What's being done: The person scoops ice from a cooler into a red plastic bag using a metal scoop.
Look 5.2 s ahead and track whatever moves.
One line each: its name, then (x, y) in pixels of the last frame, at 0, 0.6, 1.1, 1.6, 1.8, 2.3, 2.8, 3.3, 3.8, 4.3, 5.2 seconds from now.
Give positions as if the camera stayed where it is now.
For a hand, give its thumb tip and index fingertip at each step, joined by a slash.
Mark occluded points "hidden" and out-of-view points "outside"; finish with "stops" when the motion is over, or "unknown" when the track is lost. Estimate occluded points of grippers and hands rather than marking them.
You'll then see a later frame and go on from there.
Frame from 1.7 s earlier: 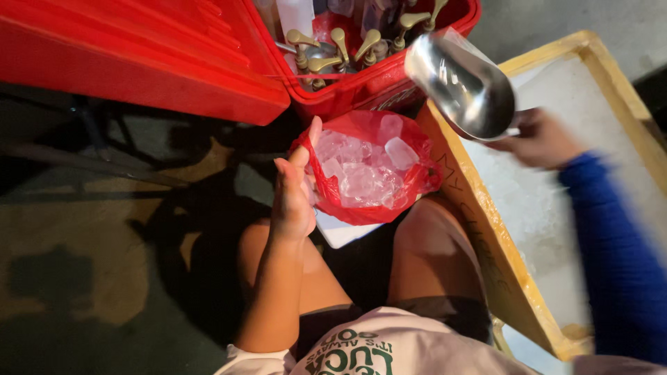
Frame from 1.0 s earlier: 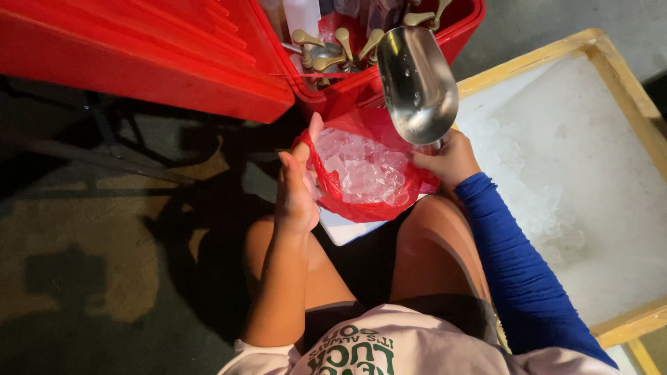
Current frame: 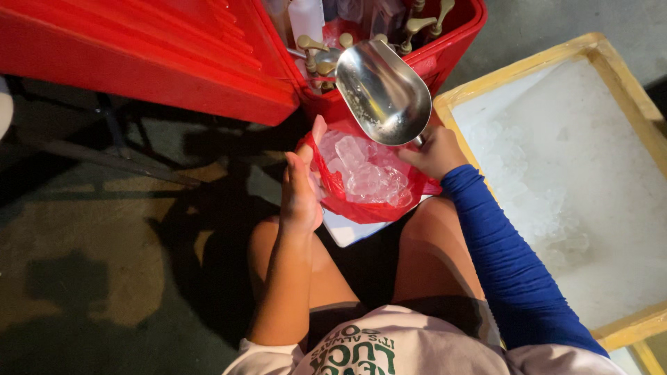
metal ice scoop: (386, 96) (364, 74) (456, 104) (434, 40) (500, 21) (487, 44) (603, 222) (599, 244) (562, 251) (531, 197) (530, 147)
red plastic bag of ice: (367, 173) (364, 174) (375, 166) (349, 166) (365, 166) (367, 158) (346, 170) stops
left hand: (285, 151)/(320, 119) (284, 152)/(318, 131) (283, 147)/(321, 124) (247, 128)/(271, 123) (289, 132)/(300, 122) (309, 148)/(314, 138) (449, 260)/(441, 243) (542, 179)/(528, 172) (535, 178)/(528, 174) (535, 176)/(526, 175) (538, 167)/(530, 165)
right hand: (401, 151)/(411, 138) (367, 147)/(365, 136) (450, 157)/(453, 168) (419, 117)/(417, 126) (457, 72)/(450, 81) (465, 94)/(461, 107) (615, 250)/(634, 255) (596, 260)/(610, 265) (567, 263)/(574, 271) (528, 214)/(530, 222) (523, 174)/(527, 177)

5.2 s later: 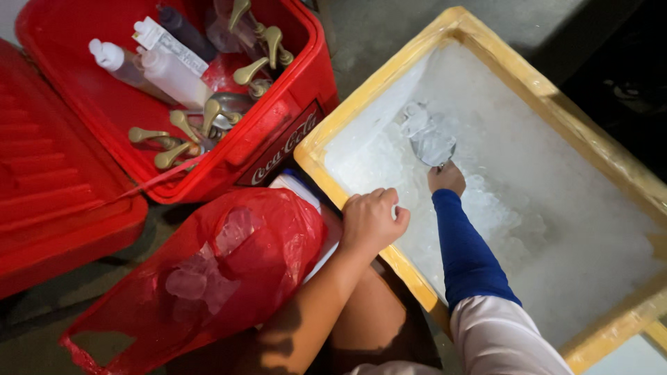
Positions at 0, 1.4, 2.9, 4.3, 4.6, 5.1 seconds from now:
metal ice scoop: (431, 139) (248, 271) (210, 232) (449, 190) (438, 182) (404, 181)
red plastic bag of ice: (219, 273) (247, 263) (257, 260) (207, 287) (196, 295) (207, 289)
left hand: (399, 206)/(392, 205) (130, 361)/(109, 329) outside/(107, 346) (82, 370)/(77, 342) outside/(67, 367) (77, 371)/(96, 335)
right hand: (435, 168)/(440, 169) (304, 265)/(306, 251) (258, 290)/(250, 272) (460, 211)/(468, 212) (454, 202)/(460, 202) (421, 191)/(426, 187)

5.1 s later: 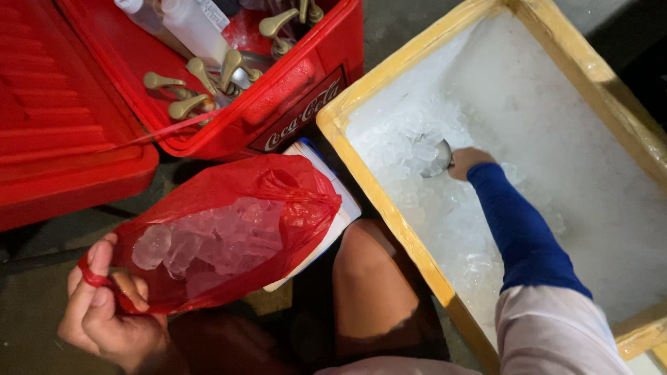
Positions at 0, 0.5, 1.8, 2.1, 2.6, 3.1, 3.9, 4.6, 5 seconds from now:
metal ice scoop: (431, 156) (423, 150) (305, 208) (339, 201) (358, 90) (305, 118) (377, 85) (473, 162) (427, 142)
red plastic bag of ice: (224, 234) (224, 231) (174, 313) (176, 311) (191, 308) (218, 274) (214, 278) (239, 239) (258, 226)
left hand: (91, 290)/(112, 257) (99, 293)/(107, 250) (127, 343)/(140, 280) (126, 344)/(137, 280) (124, 339)/(137, 278) (83, 287)/(84, 267) (131, 281)/(134, 267) (144, 263)/(147, 246) (163, 257)/(162, 240)
right hand: (448, 169)/(455, 166) (442, 176)/(448, 176) (356, 201)/(373, 188) (375, 213)/(390, 187) (378, 183)/(404, 155) (333, 184)/(348, 190) (383, 145)/(394, 150) (492, 184)/(496, 182) (448, 159)/(452, 157)

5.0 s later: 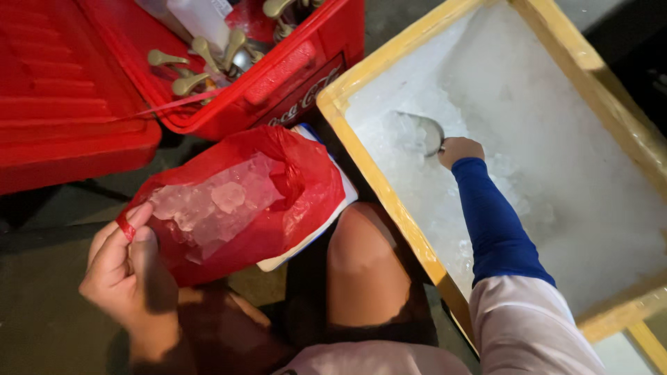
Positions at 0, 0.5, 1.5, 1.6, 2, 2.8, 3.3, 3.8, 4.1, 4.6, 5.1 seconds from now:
metal ice scoop: (421, 134) (415, 132) (420, 130) (429, 133) (488, 132) (297, 309) (305, 299) (286, 284) (286, 258) (291, 248) (268, 264)
red plastic bag of ice: (240, 203) (238, 197) (239, 163) (240, 171) (211, 195) (85, 248) (231, 211) (237, 224) (234, 209) (219, 183) (214, 204)
left hand: (141, 228)/(142, 212) (139, 218)/(142, 208) (122, 193)/(132, 180) (125, 206)/(137, 193) (106, 247)/(118, 234) outside (199, 211)/(228, 172) (182, 216)/(228, 178) (189, 220)/(230, 181) (198, 217)/(242, 184) (205, 220)/(238, 185)
right hand: (441, 151)/(446, 150) (435, 147)/(440, 144) (430, 157)/(442, 153) (439, 156)/(448, 152) (521, 191)/(530, 178) outside/(359, 373) outside (283, 351)/(302, 353) (264, 313)/(289, 323) (280, 311)/(299, 311) (269, 331)/(293, 333)

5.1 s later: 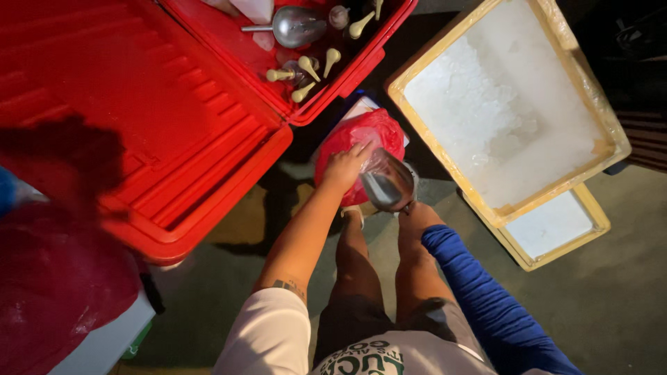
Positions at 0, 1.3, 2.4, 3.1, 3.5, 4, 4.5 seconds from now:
metal ice scoop: (389, 180) (411, 135) (392, 165) (344, 154) (352, 138) (459, 150) (497, 181)
red plastic bag of ice: (360, 151) (359, 163) (352, 220) (322, 189) (324, 189) (336, 187) (349, 166)
left hand: (355, 160)/(373, 140) (343, 194)/(317, 185) (298, 250)/(309, 256) (311, 214)/(311, 215) (297, 224)/(303, 222) (297, 220)/(281, 220) (380, 165)/(373, 155)
right hand: (400, 211)/(406, 211) (400, 184)/(403, 185) (402, 203)/(410, 214) (357, 195)/(358, 191) (365, 181)/(366, 186) (451, 195)/(450, 201) (492, 211)/(497, 217)

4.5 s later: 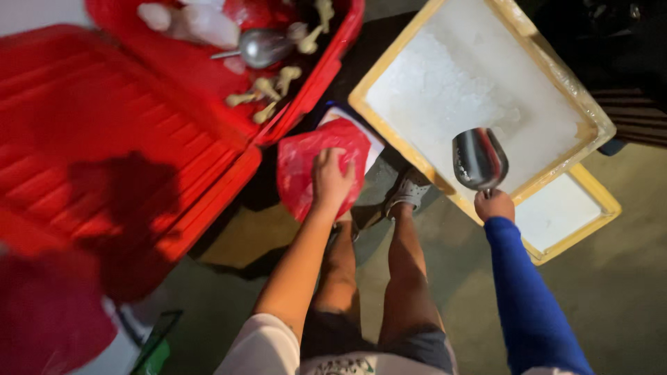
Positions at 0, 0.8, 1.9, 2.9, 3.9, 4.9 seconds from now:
metal ice scoop: (479, 159) (414, 102) (438, 111) (419, 124) (395, 111) (421, 162)
red plastic bag of ice: (321, 167) (327, 152) (327, 152) (327, 152) (327, 152) (319, 174)
left hand: (350, 161)/(341, 152) (387, 114)/(385, 115) (388, 114)/(385, 118) (389, 118)/(386, 122) (389, 121)/(386, 122) (340, 195)/(330, 194)
right hand: (479, 191)/(485, 197) (436, 110)/(438, 111) (459, 121)/(463, 122) (438, 137)/(442, 136) (408, 126)/(410, 126) (435, 180)/(441, 177)

